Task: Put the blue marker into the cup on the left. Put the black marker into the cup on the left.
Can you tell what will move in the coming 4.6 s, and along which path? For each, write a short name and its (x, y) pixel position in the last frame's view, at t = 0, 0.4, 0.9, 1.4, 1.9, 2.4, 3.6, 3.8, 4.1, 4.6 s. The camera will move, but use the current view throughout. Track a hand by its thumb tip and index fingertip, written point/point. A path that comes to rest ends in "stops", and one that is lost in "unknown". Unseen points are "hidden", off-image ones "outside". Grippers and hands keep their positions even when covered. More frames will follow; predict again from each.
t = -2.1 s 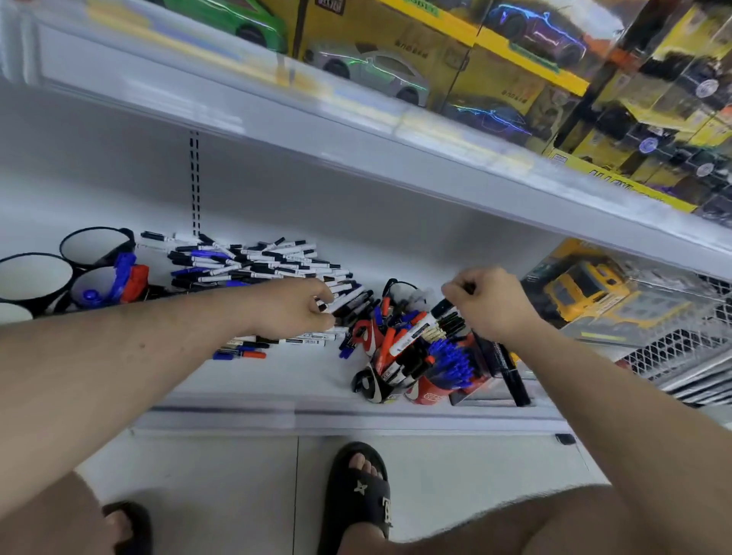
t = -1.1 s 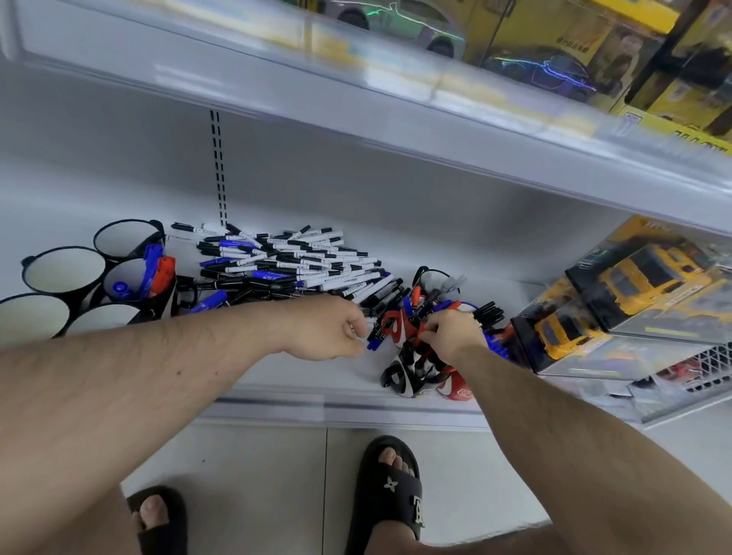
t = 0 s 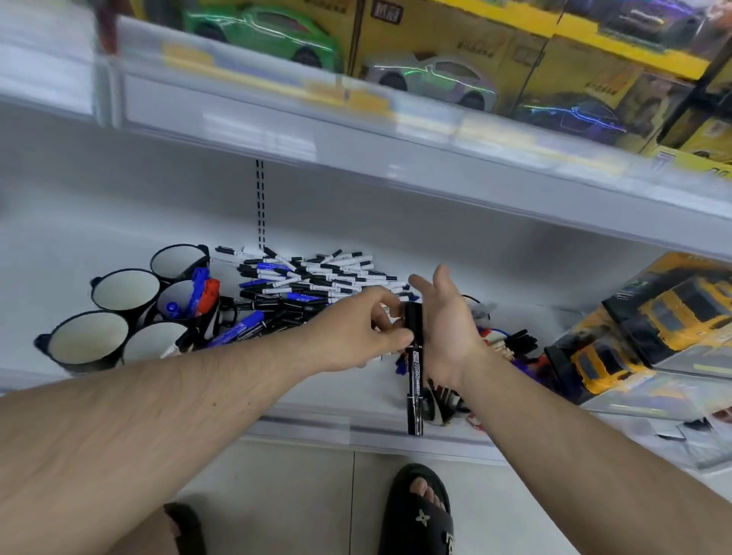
black marker: (414, 368) (281, 342) (207, 255) (197, 266) (189, 268) stops
bunch of black and white markers: hidden hidden hidden hidden (265, 314) (265, 314) (275, 304) (288, 269) (267, 274) (234, 293)
left hand: (410, 332)/(405, 308) (298, 331)/(311, 290) (176, 280)/(168, 244) (130, 292)/(160, 274) (196, 313)/(220, 302) (241, 325)/(257, 322) (250, 332)/(265, 325) (257, 330)/(272, 315) (276, 280)/(279, 284) (288, 242)/(300, 290)
right hand: (438, 264)/(402, 274) (292, 249)/(288, 254) (222, 236)/(219, 228) (199, 292)/(188, 292) (295, 356)/(330, 300) (277, 388)/(303, 320) (283, 320)/(298, 319) (292, 255)/(303, 265) (307, 216)/(314, 232) (309, 242)/(297, 258)

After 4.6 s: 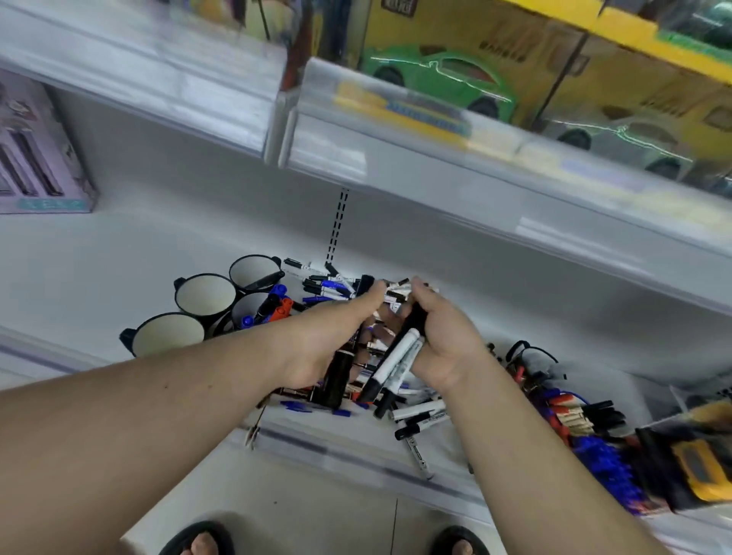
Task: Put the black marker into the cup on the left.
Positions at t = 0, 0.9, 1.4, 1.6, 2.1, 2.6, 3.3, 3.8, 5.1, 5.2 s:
bunch of black and white markers: (372, 355) (345, 363) (352, 358) (352, 362) (359, 366) (378, 400) (397, 435) (156, 341) outside outside
pair of thick white markers: (416, 452) (416, 452) (416, 452) (402, 420) (388, 388) (397, 405) (390, 375) (197, 321) (19, 267) (40, 279)
all-white marker: hidden hidden hidden hidden hidden hidden (372, 375) (380, 271) (225, 288) (224, 289)
left hand: (394, 284)/(392, 332) (356, 358)/(362, 357) (364, 357)/(357, 357) (363, 360)/(354, 363) (377, 352)/(381, 365) (425, 398)/(418, 380) (369, 413)/(400, 400) (232, 341)/(237, 331) (119, 326)/(152, 291) (142, 337)/(176, 303)
right hand: (405, 281)/(393, 297) (442, 430)/(422, 394) (409, 394)/(413, 393) (397, 440)/(410, 424) (377, 347)/(365, 349) (432, 306)/(363, 328) (417, 308)/(404, 317) (460, 258)/(451, 249) (228, 262)/(228, 260) (231, 256)/(222, 243)

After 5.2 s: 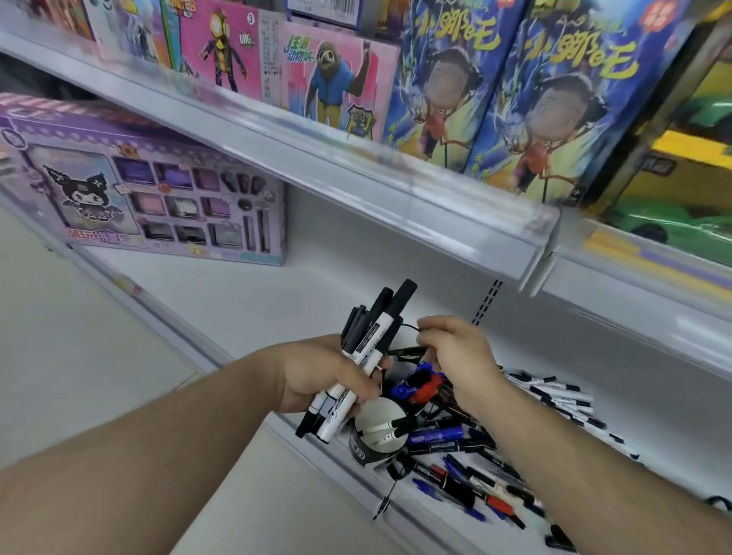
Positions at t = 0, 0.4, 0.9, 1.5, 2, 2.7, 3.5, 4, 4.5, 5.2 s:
bunch of black and white markers: (352, 360) (456, 425) (544, 479) outside outside outside (700, 552) outside outside outside
pair of thick white markers: (365, 362) (476, 432) (629, 478) outside outside outside outside hidden hidden hidden
left hand: (369, 402)/(389, 376) (486, 479)/(484, 470) (583, 552)/(578, 550) outside outside outside outside outside outside outside
right hand: (419, 337)/(414, 324) (494, 385)/(500, 384) (708, 463)/(687, 427) outside outside outside outside outside outside outside

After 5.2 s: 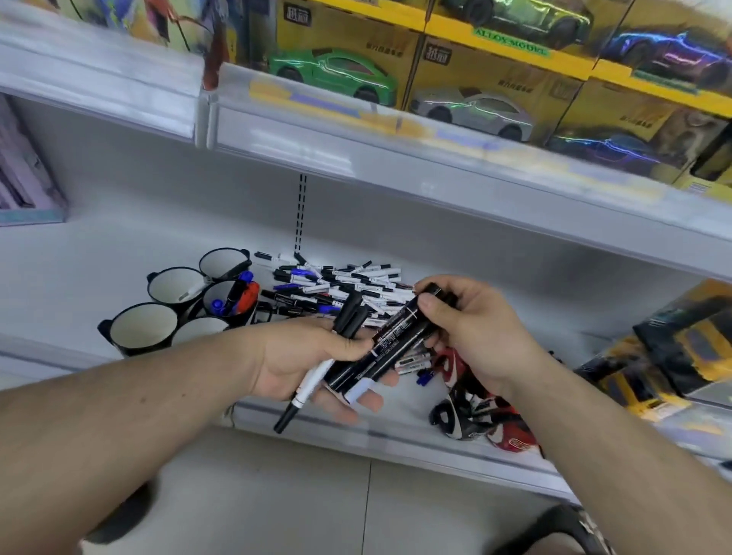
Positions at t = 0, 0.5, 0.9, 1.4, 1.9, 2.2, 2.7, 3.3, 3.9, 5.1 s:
bunch of black and white markers: (324, 362) (313, 391) (357, 382) (355, 379) (351, 382) (346, 366) (378, 373) (200, 296) (51, 263) (100, 216)
thick black marker: (383, 340) (501, 330) (486, 395) (476, 396) (475, 391) (508, 360) (417, 393) (328, 296) (228, 268) (218, 288)
black marker with gray end: (391, 355) (370, 370) (409, 354) (414, 354) (415, 356) (389, 315) (407, 309) (255, 238) (159, 239) (242, 253)
left hand: (377, 347)/(395, 361) (348, 385)/(355, 381) (379, 374)/(391, 362) (381, 374)/(396, 363) (382, 378)/(397, 365) (376, 357)/(385, 351) (422, 368)/(407, 362) (271, 285)/(262, 282) (153, 261)/(140, 276) (194, 261)/(201, 264)
right hand: (416, 301)/(409, 294) (538, 307)/(533, 307) (507, 376)/(499, 363) (487, 393)/(485, 370) (485, 394)/(484, 387) (564, 340)/(550, 340) (427, 321)/(415, 331) (380, 289)/(372, 282) (244, 249)/(245, 235) (258, 250)/(259, 225)

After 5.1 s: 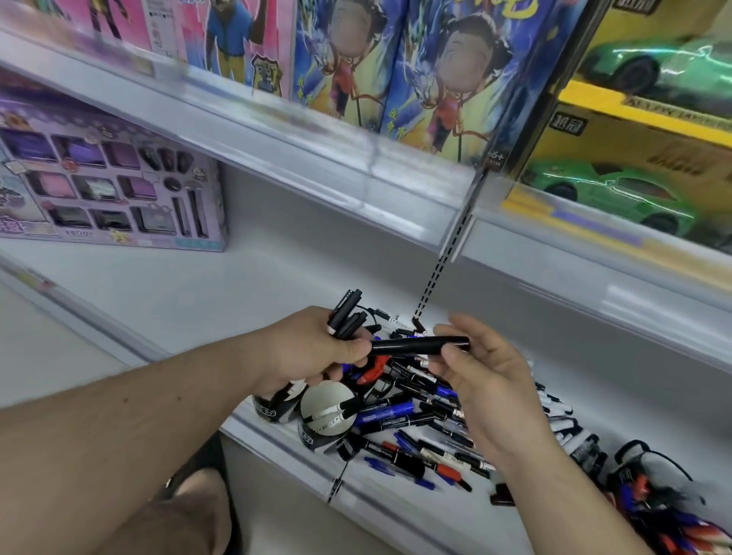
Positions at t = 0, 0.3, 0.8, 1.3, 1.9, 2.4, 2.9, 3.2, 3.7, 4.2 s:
bunch of black and white markers: (339, 320) (301, 333) (292, 348) (335, 359) (403, 445) (376, 439) (329, 423) (328, 441) hidden hidden
black marker with gray end: (414, 346) (419, 311) (358, 322) hidden hidden (363, 335) stops
bunch of blue and red pens: hidden hidden hidden hidden (405, 486) (405, 486) (405, 486) (405, 486) (405, 486) (399, 464)
left hand: (368, 346)/(371, 349) (345, 310)/(348, 320) (336, 332)/(339, 347) (386, 344)/(386, 364) (405, 401)/(404, 428) (336, 344)/(328, 364) (346, 392)/(347, 402) (380, 402)/(383, 414) (388, 394)/(393, 401) (403, 416)/(408, 423)
right hand: (439, 351)/(442, 322) (472, 314)/(475, 308) (377, 304)/(372, 297) (388, 285)/(382, 280) (459, 400)/(445, 386) (432, 402)/(421, 388) (361, 407)/(344, 405) (421, 401)/(418, 389) (376, 482)/(431, 427) (392, 477)/(414, 451)

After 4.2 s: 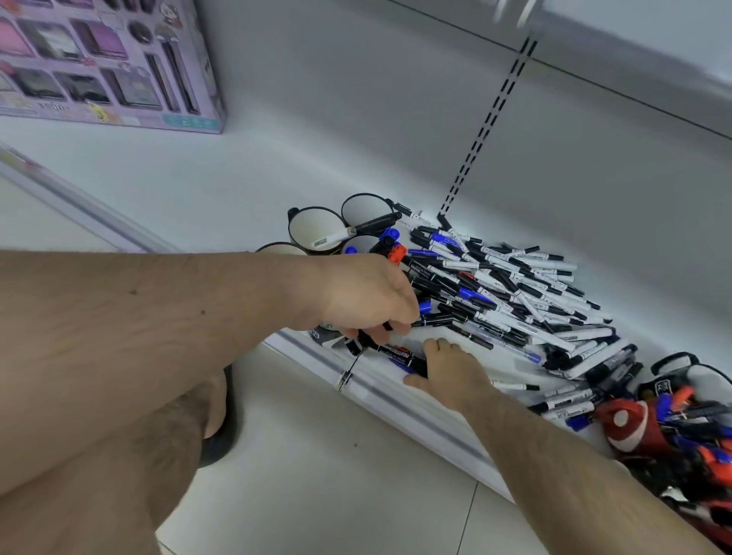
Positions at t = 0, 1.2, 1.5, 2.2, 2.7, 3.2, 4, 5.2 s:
thick black marker: (400, 355) (502, 236) (552, 267) (651, 341) outside outside (635, 389) (407, 205)
left hand: (416, 310)/(421, 319) (438, 340)/(428, 320) (461, 381)/(462, 365) (463, 366)/(448, 370) (476, 429)/(480, 442) (472, 445)/(460, 443) (521, 265)/(515, 286) (306, 251)/(319, 236)
right hand: (403, 373)/(428, 350) (448, 313)/(461, 306) (419, 303)/(418, 314) (514, 367)/(520, 371) (628, 307)/(605, 333) (527, 283)/(524, 297) (461, 362)/(469, 378) (445, 195)/(454, 167)

